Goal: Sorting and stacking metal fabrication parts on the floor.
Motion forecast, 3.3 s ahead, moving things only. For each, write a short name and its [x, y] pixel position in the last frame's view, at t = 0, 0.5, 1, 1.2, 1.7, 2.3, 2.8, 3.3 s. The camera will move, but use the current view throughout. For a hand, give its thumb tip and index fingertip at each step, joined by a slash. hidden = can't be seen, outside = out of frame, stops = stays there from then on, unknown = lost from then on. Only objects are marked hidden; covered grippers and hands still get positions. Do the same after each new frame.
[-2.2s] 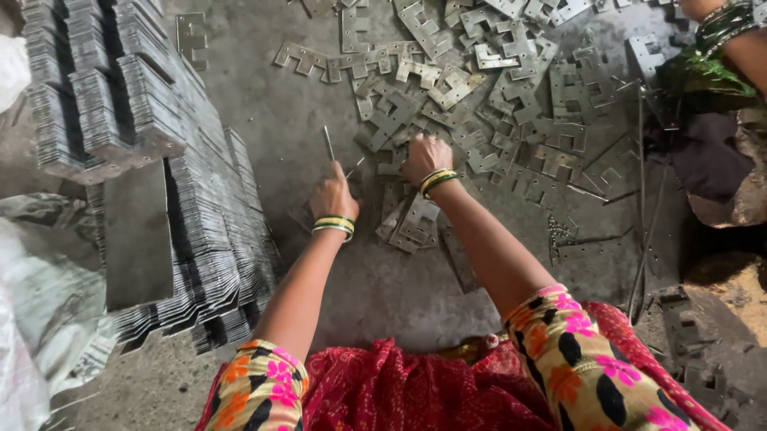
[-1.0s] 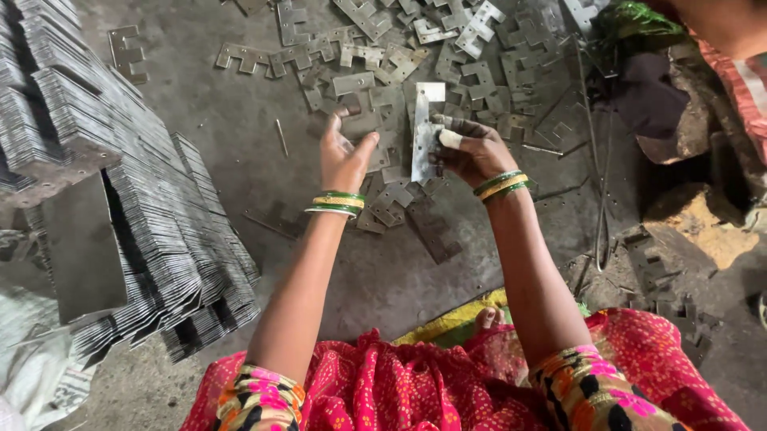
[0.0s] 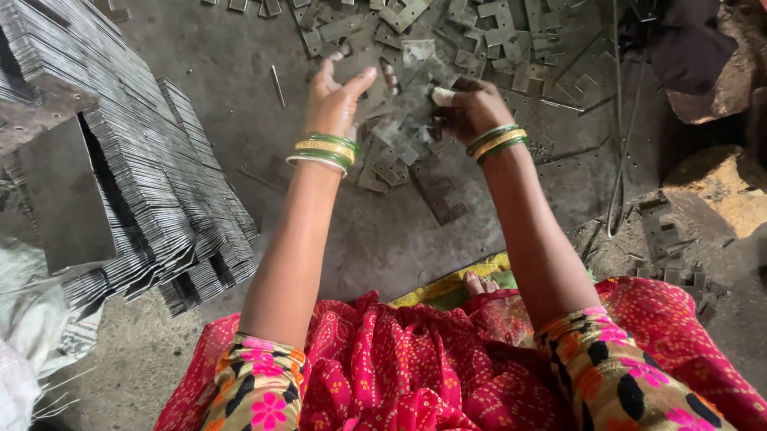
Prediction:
first bunch of notched metal hinge plates: [363, 74] [372, 85] [343, 75] [327, 68] [178, 88] [265, 103] [305, 100] [282, 128]
left hand: [372, 71]/[354, 46] [376, 81]/[372, 64] [343, 70]/[330, 47] [332, 64]/[315, 37] [168, 45]/[132, 6] [273, 110]/[220, 83] [319, 105]/[272, 75] [298, 131]/[271, 101]
right hand: [441, 90]/[442, 82] [434, 52]/[427, 18] [417, 138]/[391, 119] [425, 156]/[401, 139] [403, 144]/[374, 145] [415, 85]/[422, 62] [366, 100]/[367, 81] [369, 147]/[359, 145]

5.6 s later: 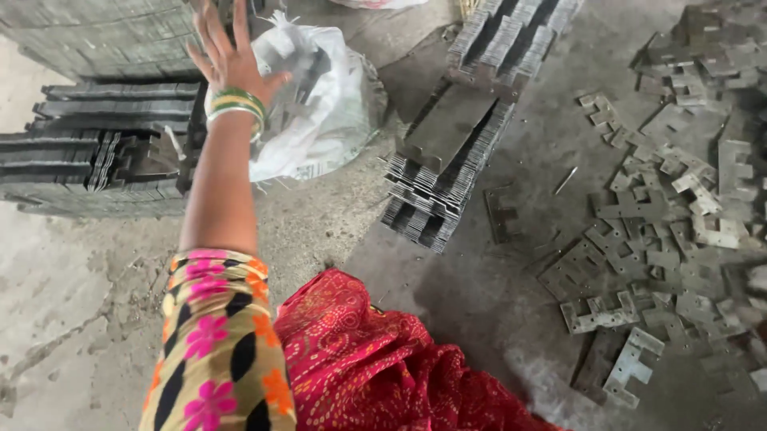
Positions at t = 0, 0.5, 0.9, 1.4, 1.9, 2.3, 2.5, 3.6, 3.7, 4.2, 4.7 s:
second bunch of notched metal hinge plates: hidden hidden hidden hidden hidden hidden hidden [649, 277] [647, 281] [698, 313] [698, 314]
white woven sack: [312, 102] [286, 117] [288, 120] [306, 92] [417, 103] hidden hidden hidden hidden hidden hidden
left hand: [281, 70]/[237, 7] [271, 155]/[263, 141] [265, 145]/[262, 140] [316, 124]/[312, 105] [643, 245]/[650, 220] [540, 219]/[555, 214] [543, 212]/[553, 211] [672, 287]/[650, 264] [668, 291]/[647, 270] [684, 303]/[696, 297] [684, 297]/[690, 280]

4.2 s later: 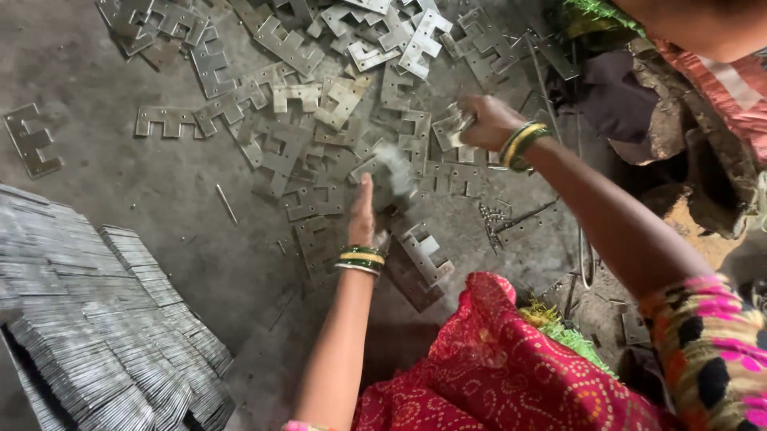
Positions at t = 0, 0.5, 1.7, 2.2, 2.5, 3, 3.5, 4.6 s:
second bunch of notched metal hinge plates: [383, 186] [379, 204] [369, 229] [366, 232] [360, 239] [365, 245] [348, 256] [325, 275]
left hand: [371, 193]/[370, 176] [359, 214]/[350, 186] [322, 218]/[363, 200] [338, 234]/[329, 215] [329, 234]/[353, 215] [325, 236]/[359, 231] [331, 264]/[311, 239] [285, 270]/[327, 253]
right hand: [465, 134]/[458, 107] [465, 140]/[457, 116] [451, 189]/[455, 161] [423, 155]/[397, 138] [456, 160]/[446, 148] [465, 180]/[452, 159] [363, 181]/[355, 161] [374, 171]/[363, 159]

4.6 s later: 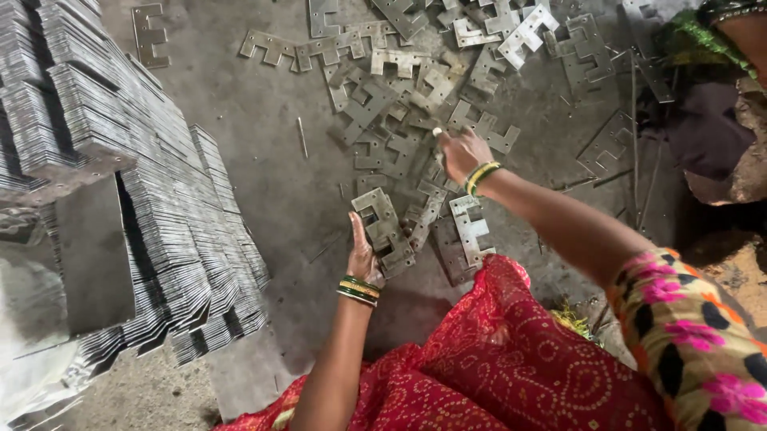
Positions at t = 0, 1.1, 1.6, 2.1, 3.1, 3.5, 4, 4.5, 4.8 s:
second bunch of notched metal hinge plates: [383, 231] [398, 228] [397, 231] [399, 234] [406, 248] [403, 246] [410, 244] stops
grey E-shaped hinge plate: [484, 126] [484, 126] [484, 126] [484, 126] [484, 126] [477, 146] hidden hidden hidden
left hand: [350, 215]/[389, 213] [356, 207]/[381, 197] [358, 223]/[389, 208] [355, 220]/[394, 208] [361, 225]/[392, 217] [365, 241]/[366, 221] [366, 224]/[415, 219] [379, 239]/[391, 217] [364, 230]/[378, 217]
right hand: [452, 151]/[444, 137] [448, 158]/[420, 137] [462, 143]/[445, 114] [434, 162]/[426, 137] [454, 225]/[442, 211] [495, 165]/[478, 132] [471, 187]/[447, 177] [463, 173]/[461, 149] [454, 191]/[441, 174]

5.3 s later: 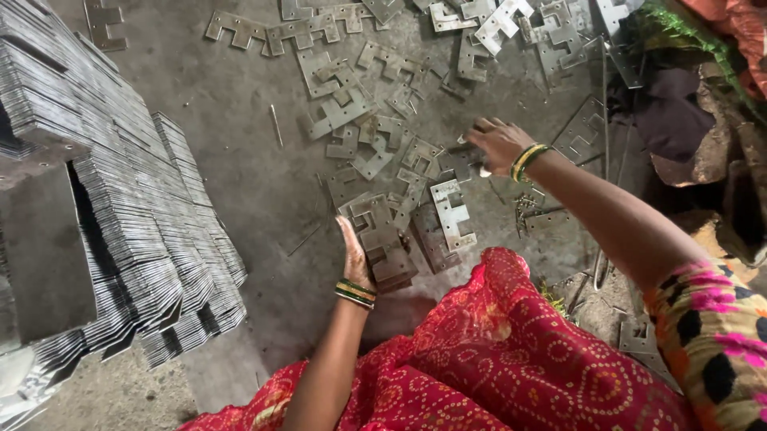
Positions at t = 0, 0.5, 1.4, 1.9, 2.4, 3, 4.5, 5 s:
second bunch of notched metal hinge plates: [381, 243] [380, 250] [372, 256] [373, 254] [377, 265] [368, 265] [333, 270] [343, 277]
shiny E-shaped hinge plate: [452, 215] [452, 215] [452, 215] [442, 231] [393, 275] hidden hidden hidden
left hand: [350, 247]/[342, 217] [344, 239]/[365, 220] [334, 239]/[383, 235] [339, 238]/[379, 231] [333, 244]/[388, 240] [342, 252]/[379, 245] [297, 256]/[339, 244] [301, 259]/[345, 245]
right hand: [487, 169]/[467, 137] [534, 113]/[532, 99] [439, 171]/[431, 143] [442, 237]/[456, 191] [430, 242]/[417, 216] [465, 219]/[452, 208] [545, 195]/[519, 189] [358, 164]/[331, 158]

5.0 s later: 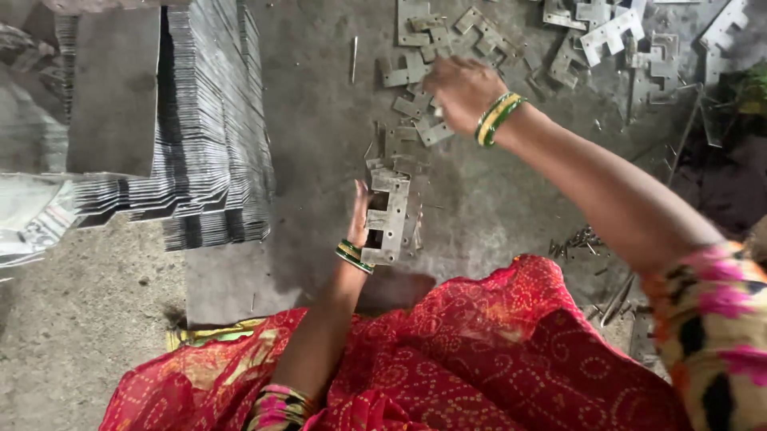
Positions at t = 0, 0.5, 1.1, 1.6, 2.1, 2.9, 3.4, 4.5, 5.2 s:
second bunch of notched metal hinge plates: [388, 213] [381, 203] [385, 194] [379, 202] [359, 208] [340, 213] [339, 225] [337, 179] [407, 166]
left hand: [357, 181]/[400, 185] [373, 188]/[391, 186] [366, 182]/[394, 175] [343, 183]/[376, 176] [335, 196]/[352, 186] [326, 212]/[338, 204] [322, 235]/[342, 228] [332, 177]/[351, 161] [404, 162]/[417, 150]
right hand: [451, 107]/[427, 91] [488, 147]/[490, 122] [456, 168]/[454, 132] [484, 157]/[473, 139] [403, 160]/[388, 152] [437, 158]/[416, 144] [379, 30]/[376, 11] [364, 194]/[344, 179] [502, 134]/[480, 127]

